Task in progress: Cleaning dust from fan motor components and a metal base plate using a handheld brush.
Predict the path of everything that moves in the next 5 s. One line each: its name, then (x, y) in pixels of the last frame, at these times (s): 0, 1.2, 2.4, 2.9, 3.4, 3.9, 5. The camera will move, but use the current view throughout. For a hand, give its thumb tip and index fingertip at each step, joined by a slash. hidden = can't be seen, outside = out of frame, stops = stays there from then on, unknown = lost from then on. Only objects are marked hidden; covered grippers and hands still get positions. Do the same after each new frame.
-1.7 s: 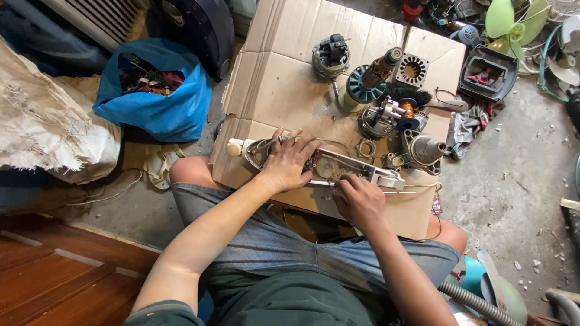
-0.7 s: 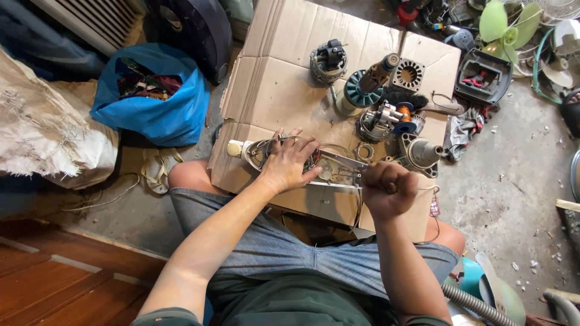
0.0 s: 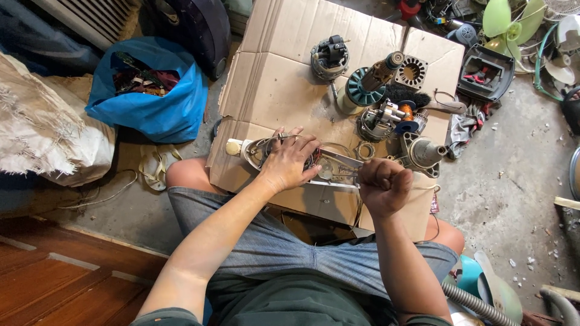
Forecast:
right hand: (414, 172)/(387, 188) (357, 185)/(363, 176) (366, 186)/(362, 177) (365, 181)/(365, 177) (367, 177)/(374, 163) (367, 180)/(374, 169) (336, 180)/(343, 183)

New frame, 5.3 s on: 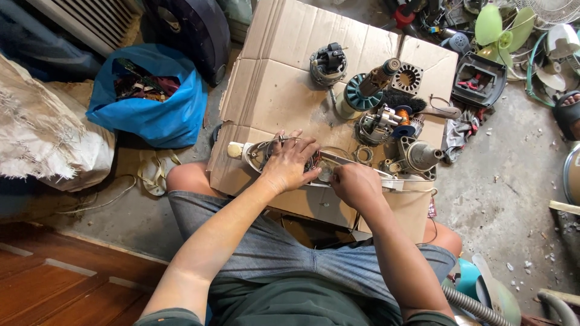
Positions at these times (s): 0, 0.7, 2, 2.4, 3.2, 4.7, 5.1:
long screwdriver with red handle: hidden hidden (350, 166) (346, 162) (340, 159) (349, 156) (352, 160)
right hand: (336, 181)/(341, 183) (334, 135)/(333, 137) (398, 155)/(377, 180) (393, 151)/(368, 174) (338, 159)/(350, 153) (358, 158)/(358, 148) (357, 162)/(359, 151)

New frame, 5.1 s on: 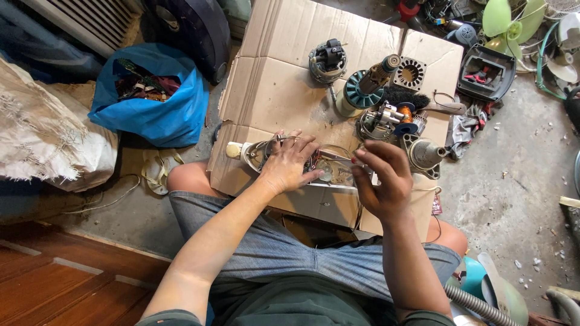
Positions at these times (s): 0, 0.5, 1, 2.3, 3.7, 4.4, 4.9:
long screwdriver with red handle: (350, 160) (351, 164) (354, 172) (353, 162) (347, 162) (361, 165) (377, 187)
left hand: (322, 175)/(316, 148) (322, 169)/(318, 147) (318, 158)/(320, 149) (315, 155)/(322, 146) (311, 168)/(317, 158) (311, 169)/(318, 159) (310, 163)/(319, 150)
right hand: (355, 163)/(357, 151) (357, 166)/(362, 155) (362, 177)/(368, 171) (367, 166)/(372, 152) (355, 158)/(363, 147) (388, 172)/(403, 152) (324, 161)/(333, 169)

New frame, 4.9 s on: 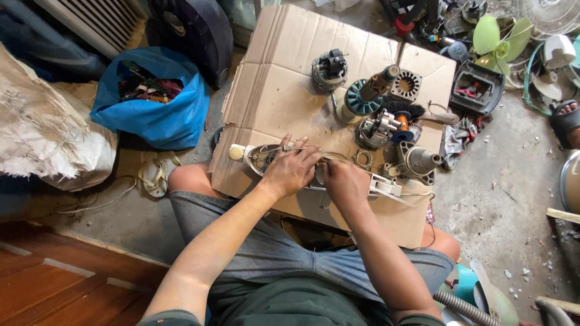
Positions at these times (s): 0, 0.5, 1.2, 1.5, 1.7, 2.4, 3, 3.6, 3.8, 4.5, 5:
long screwdriver with red handle: (376, 190) (378, 195) (377, 193) (385, 165) (380, 154) (350, 165) (351, 171) (335, 168) (326, 166) (322, 166) (330, 168)
right hand: (325, 165)/(333, 173) (328, 168)/(333, 169) (323, 170)/(327, 167) (334, 140)/(338, 143) (335, 138)/(335, 141) (396, 171)/(383, 178) (406, 169)/(393, 178) (362, 165)/(356, 173) (340, 156)/(329, 161) (323, 166)/(313, 157) (331, 169)/(329, 163)

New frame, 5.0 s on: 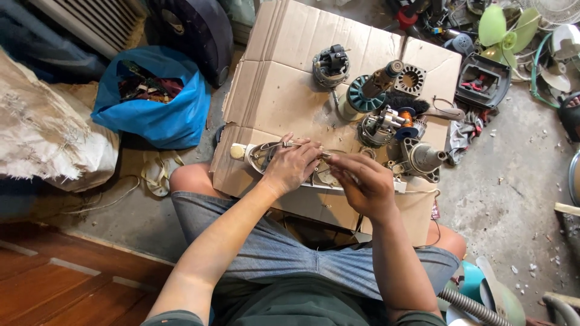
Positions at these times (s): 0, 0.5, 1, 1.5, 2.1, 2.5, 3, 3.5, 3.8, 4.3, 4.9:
long screwdriver with red handle: (331, 168) (338, 168) (336, 170) (339, 169) (341, 169) (338, 169) (341, 172) (342, 169) (344, 167) (344, 168) (378, 187)
right hand: (332, 169)/(330, 163) (339, 167)/(338, 157) (332, 176)/(336, 165) (339, 170)/(342, 161) (350, 171)/(342, 159) (347, 180)/(337, 161) (334, 178)/(346, 165) (350, 168)/(355, 148) (351, 168)/(361, 144) (345, 167)/(350, 156) (315, 176)/(322, 173)

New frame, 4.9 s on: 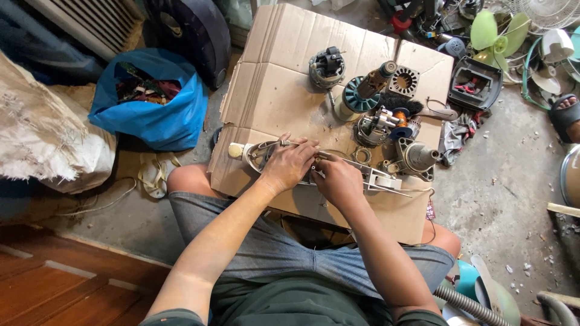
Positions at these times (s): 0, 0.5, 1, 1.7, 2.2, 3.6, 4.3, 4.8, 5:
long screwdriver with red handle: (375, 186) (369, 195) (376, 191) (384, 165) (387, 200) hidden (383, 163) (385, 158) (399, 162)
right hand: (314, 175)/(320, 172) (315, 175)/(322, 174) (321, 169)/(325, 167) (335, 133)/(338, 131) (333, 172)/(339, 171) (346, 145)/(341, 164) (329, 125)/(331, 125) (327, 128)/(331, 128) (343, 135)/(351, 131)

